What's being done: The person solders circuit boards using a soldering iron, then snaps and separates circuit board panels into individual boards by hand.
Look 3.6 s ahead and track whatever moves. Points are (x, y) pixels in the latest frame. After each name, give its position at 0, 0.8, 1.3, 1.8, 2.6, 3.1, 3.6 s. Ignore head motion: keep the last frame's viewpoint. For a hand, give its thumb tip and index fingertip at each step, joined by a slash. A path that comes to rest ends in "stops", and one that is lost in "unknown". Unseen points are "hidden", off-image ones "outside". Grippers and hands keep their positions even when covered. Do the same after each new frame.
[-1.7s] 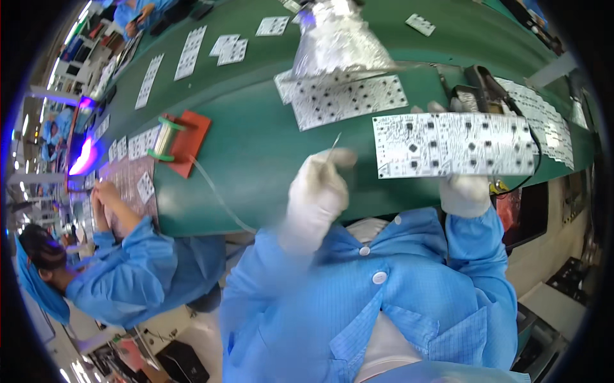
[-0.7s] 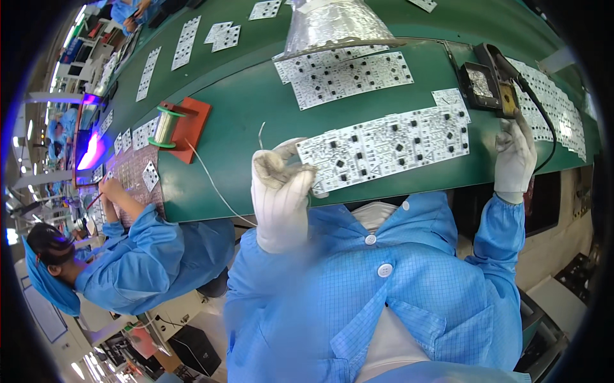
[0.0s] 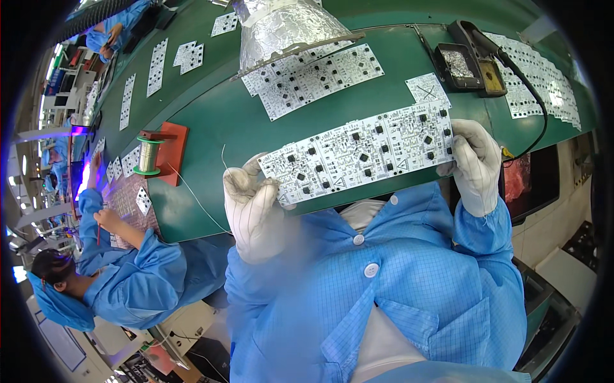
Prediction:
white circuit board panel: (358, 153) (351, 151) (350, 151) (351, 152) (359, 156) (366, 182) (348, 187)
left hand: (273, 182)/(247, 180) (265, 179)/(253, 180) (268, 180)/(251, 183) (265, 182)/(252, 184) (285, 200)/(254, 207) (271, 191)/(279, 189) (333, 186)/(324, 188)
right hand: (460, 134)/(442, 125) (457, 121)/(440, 115) (452, 125)/(439, 114) (449, 129)/(440, 117) (428, 127)/(421, 110) (422, 130)/(418, 120) (415, 103)/(430, 76)

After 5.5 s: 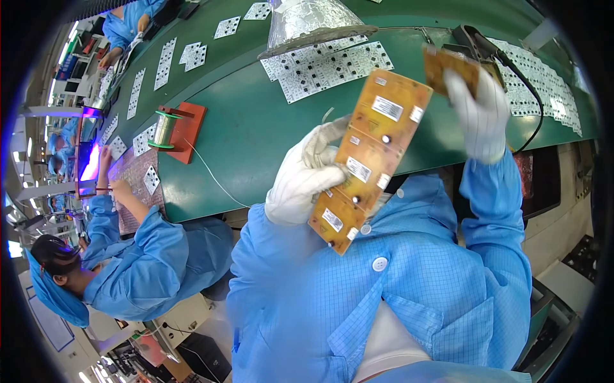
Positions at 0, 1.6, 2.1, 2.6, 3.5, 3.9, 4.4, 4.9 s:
white circuit board panel: (369, 159) (331, 155) (287, 150) (284, 131) (270, 118) (274, 118) (361, 107) (319, 103)
small circuit board marked X: (451, 72) (435, 80) stops
small white circuit board: hidden hidden (379, 121) (395, 110) (370, 150) outside stops
left hand: (347, 169)/(349, 121) (331, 167)/(345, 163) (317, 144)/(308, 124) (323, 146)/(312, 120) (289, 131)/(285, 115) (287, 117)/(301, 131) (338, 121)/(329, 100) (325, 107)/(322, 101)
right hand: (447, 88)/(446, 74) (406, 120)/(396, 119) (386, 133)/(381, 121) (405, 113)/(392, 111) (393, 143)/(388, 128) outside (411, 101)/(390, 96) (414, 104)/(407, 95)

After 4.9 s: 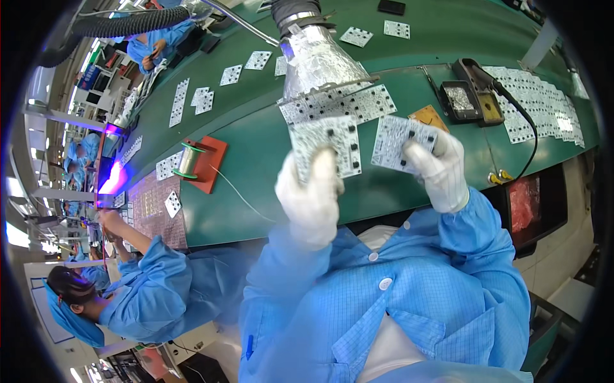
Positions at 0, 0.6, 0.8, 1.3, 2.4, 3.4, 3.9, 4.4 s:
white circuit board panel: (325, 148) (354, 166) (346, 151) (328, 143) (334, 152) (313, 147) (246, 95) (235, 88)
small white circuit board: (403, 145) (411, 126) (415, 130) (388, 192) (404, 154) (381, 174) (441, 24) (415, 31)
left hand: (330, 153)/(328, 147) (353, 177)/(345, 150) (334, 145)/(342, 153) (317, 138)/(329, 146) (319, 144)/(330, 152) (300, 148)/(312, 147) (247, 102)/(247, 94) (237, 111)/(241, 122)
right hand: (407, 147)/(402, 139) (416, 144)/(415, 130) (420, 148)/(421, 133) (400, 188)/(400, 178) (398, 171)/(396, 148) (393, 171)/(389, 161) (437, 21)/(443, 25) (413, 47)/(420, 45)

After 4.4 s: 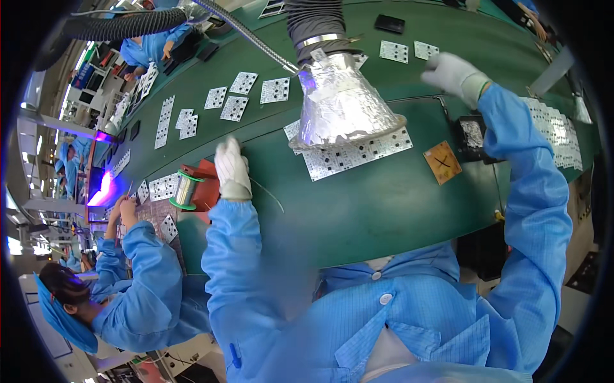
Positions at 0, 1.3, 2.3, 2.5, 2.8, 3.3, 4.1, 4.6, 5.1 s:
white circuit board panel: (359, 154) (358, 180) (398, 238) (406, 247) (406, 252) (403, 234) (403, 253) (389, 219) (380, 254)
small circuit board marked X: (442, 162) (445, 166) (477, 178) (491, 181) (465, 213) (481, 191) (450, 160) (455, 165) (455, 165)
left hand: (235, 138)/(238, 147) (333, 190)/(311, 172) (373, 259)/(366, 248) (378, 269)/(365, 255) (375, 259)/(363, 248) (361, 252)/(359, 244) (332, 264)/(327, 254) (279, 296)/(332, 232) (367, 228)/(356, 209)
right hand: (426, 76)/(431, 73) (441, 168)/(451, 160) (466, 187)/(466, 175) (492, 168)/(484, 150) (472, 193)/(453, 190) (483, 184)/(479, 166) (449, 150)/(461, 129) (457, 206)/(436, 209) (426, 232)/(428, 215)

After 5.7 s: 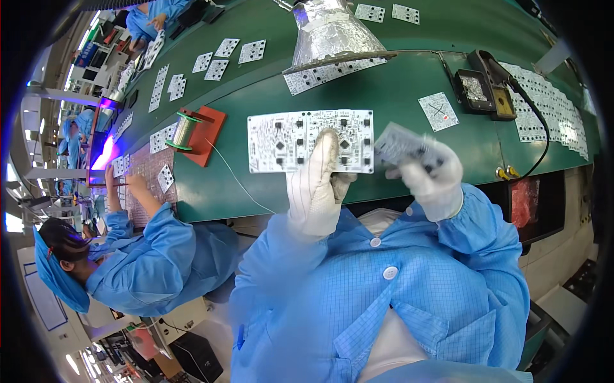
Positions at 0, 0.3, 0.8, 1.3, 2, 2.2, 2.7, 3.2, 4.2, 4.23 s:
white circuit board panel: (310, 142) (319, 144) (313, 135) (383, 135) (359, 146) (348, 148) (342, 142) (287, 132) (237, 56) (237, 56)
small white circuit board: (407, 150) (406, 124) (455, 8) (453, 26) stops
small white circuit board: hidden hidden hidden hidden (422, 152) (421, 145) (406, 214) (449, 60) (419, 12) (419, 12)
left hand: (340, 163)/(329, 128) (344, 178)/(336, 136) (335, 146)/(338, 138) (348, 148)/(350, 141) (345, 139)/(349, 147) (335, 143)/(345, 146) (336, 153)/(334, 133) (284, 153)/(290, 124) (268, 59)/(263, 74) (270, 62)/(264, 75)
right hand: (405, 157)/(404, 134) (412, 121)/(407, 105) outside (424, 138)/(418, 147) (416, 163)/(419, 148) (421, 154)/(418, 144) (407, 214)/(407, 192) (452, 66)/(455, 72) (440, 74)/(455, 71) (440, 89)/(456, 85)

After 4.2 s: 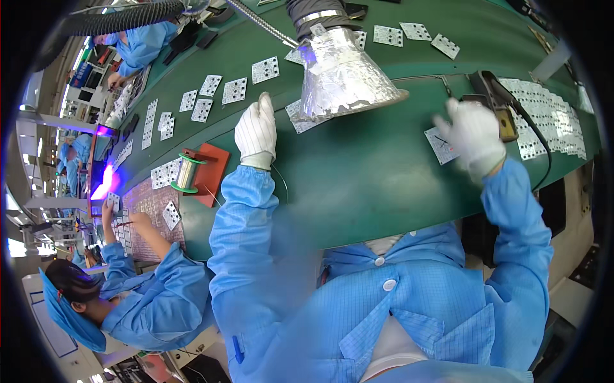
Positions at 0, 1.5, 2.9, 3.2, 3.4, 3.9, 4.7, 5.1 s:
white circuit board panel: (321, 113) (396, 221) (419, 217) (396, 241) (375, 219) (376, 210) (372, 202) (367, 185)
small circuit board marked X: (443, 145) (481, 154) (452, 136) stops
small white circuit board: hidden hidden hidden (427, 201) (444, 186) (432, 215) (432, 174) (427, 214)
solder wire: (280, 174) (245, 237) (252, 243) (258, 243) (263, 228) (269, 223) (269, 226) (263, 221)
left hand: (267, 97)/(262, 109) (345, 229)/(323, 238) (334, 246)/(316, 198) (360, 220)/(361, 203) (358, 215)/(358, 195) (365, 214)/(366, 183) (378, 212)/(370, 179) (356, 181)/(365, 173)
right hand: (440, 119)/(456, 113) (475, 165)/(478, 151) (463, 188)/(441, 185) (431, 209)/(423, 192) (441, 197)/(432, 181) (428, 217)/(423, 200) (426, 186)/(428, 171) (424, 223)/(424, 207)

